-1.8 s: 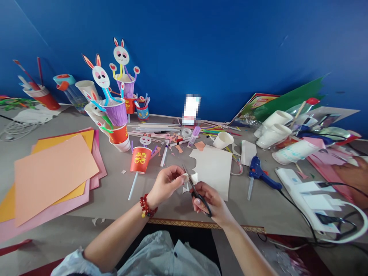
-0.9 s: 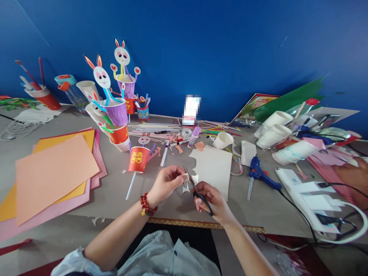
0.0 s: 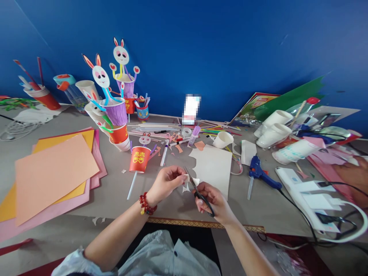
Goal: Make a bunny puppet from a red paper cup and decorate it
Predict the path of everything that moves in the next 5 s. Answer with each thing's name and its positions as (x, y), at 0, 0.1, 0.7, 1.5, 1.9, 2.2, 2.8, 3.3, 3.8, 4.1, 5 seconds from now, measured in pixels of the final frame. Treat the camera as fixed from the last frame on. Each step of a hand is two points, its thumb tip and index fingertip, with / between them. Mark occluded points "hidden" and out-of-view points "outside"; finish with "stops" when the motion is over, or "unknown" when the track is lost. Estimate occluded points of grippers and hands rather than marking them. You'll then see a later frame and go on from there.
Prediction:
black-handled scissors: (197, 192) (197, 192) (196, 193) (197, 192) (197, 192) (197, 192) (198, 193) (198, 193) (197, 192) (201, 190) (215, 184)
small white paper circle: (186, 179) (186, 178) (186, 179) (186, 179) (186, 178) (186, 178) (186, 178) (185, 179) (185, 179) (184, 178) (177, 166)
left hand: (189, 175)/(186, 179) (189, 175)/(185, 178) (189, 176)/(186, 179) (189, 175)/(185, 178) (188, 175)/(184, 178) (188, 175)/(184, 177) (187, 175)/(185, 178) (188, 176)/(185, 180) (188, 176)/(184, 180) (187, 174)/(185, 178) (195, 189)/(192, 184)
right hand: (196, 200)/(195, 194) (196, 200)/(195, 195) (196, 201)/(194, 195) (196, 199)/(196, 194) (197, 200)/(196, 195) (197, 200)/(196, 195) (197, 201)/(196, 195) (196, 200)/(197, 196) (196, 201)/(197, 195) (199, 194)/(199, 191) (207, 188)/(210, 182)

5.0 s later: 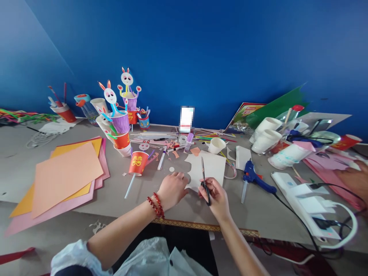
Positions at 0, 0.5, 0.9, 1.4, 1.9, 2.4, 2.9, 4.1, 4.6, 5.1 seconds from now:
black-handled scissors: (205, 184) (198, 185) (188, 175) stops
small white paper cutout: (187, 179) (179, 174) (180, 157) (180, 160) stops
left hand: (189, 191)/(187, 186) (180, 173)/(179, 173) (180, 156)/(179, 160) (180, 158)/(178, 162) stops
right hand: (197, 187)/(202, 183) (193, 188)/(194, 183) (184, 176)/(186, 174) (184, 174)/(185, 173) (183, 177)/(184, 174) (185, 176)/(186, 175) (185, 175)/(185, 175) (186, 176)/(187, 176) stops

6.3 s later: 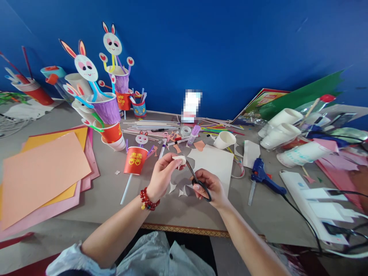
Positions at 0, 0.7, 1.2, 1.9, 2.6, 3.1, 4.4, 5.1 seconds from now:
left hand: (181, 159)/(180, 162) (180, 157)/(178, 162) (185, 161)/(184, 166) (185, 161)/(182, 166) (184, 160)/(180, 164) (182, 160)/(180, 164) (184, 161)/(182, 166) (188, 162)/(184, 168)

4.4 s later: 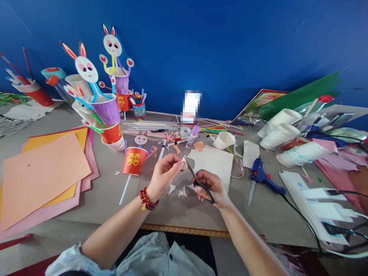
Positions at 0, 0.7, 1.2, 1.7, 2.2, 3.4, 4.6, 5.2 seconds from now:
left hand: (184, 161)/(181, 167) (187, 162)/(184, 168) (187, 162)/(184, 168) (189, 163)/(186, 170) (190, 165)/(188, 171) (187, 164)/(184, 171) (185, 162)/(182, 167) (183, 160)/(181, 165)

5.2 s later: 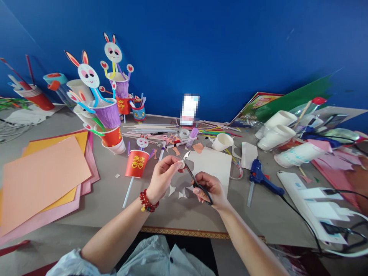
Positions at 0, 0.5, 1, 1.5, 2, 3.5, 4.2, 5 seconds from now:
black-handled scissors: (195, 182) (197, 185) (197, 184) (198, 184) (198, 184) (212, 184) (225, 191) (225, 191)
small white paper cutout: (181, 164) (184, 168) (185, 169) (184, 169) (184, 168) (179, 161) (185, 174) (188, 172)
left hand: (182, 162)/(180, 166) (187, 165)/(184, 171) (187, 167)/(184, 173) (187, 167)/(184, 172) (186, 165)/(183, 170) (178, 162)/(179, 164) (185, 177)/(184, 180) (170, 172)/(173, 169)
right hand: (192, 189)/(194, 186) (194, 192)/(193, 186) (195, 192)/(193, 187) (195, 191)/(194, 186) (195, 190)/(194, 186) (212, 188)/(215, 187) (193, 184)/(193, 176) (191, 171)/(192, 177)

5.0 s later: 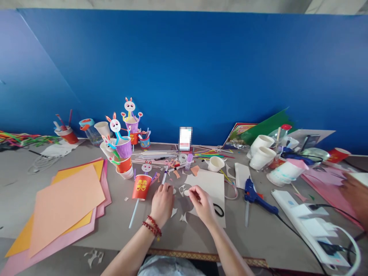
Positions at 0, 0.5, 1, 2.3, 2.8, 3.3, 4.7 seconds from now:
white marker with red cap: hidden hidden hidden hidden hidden (169, 163) (205, 200)
left hand: (172, 194)/(175, 191) (172, 192)/(174, 192) (178, 196)/(180, 197) (180, 212)/(187, 207) (183, 209)/(188, 205) (178, 206)/(183, 209) (192, 207)/(189, 216)
right hand: (189, 191)/(190, 197) (193, 193)/(190, 195) (201, 205)/(200, 208) (189, 200)/(186, 201) (180, 172)/(178, 172) (162, 156)/(162, 152) (192, 196)/(197, 208)

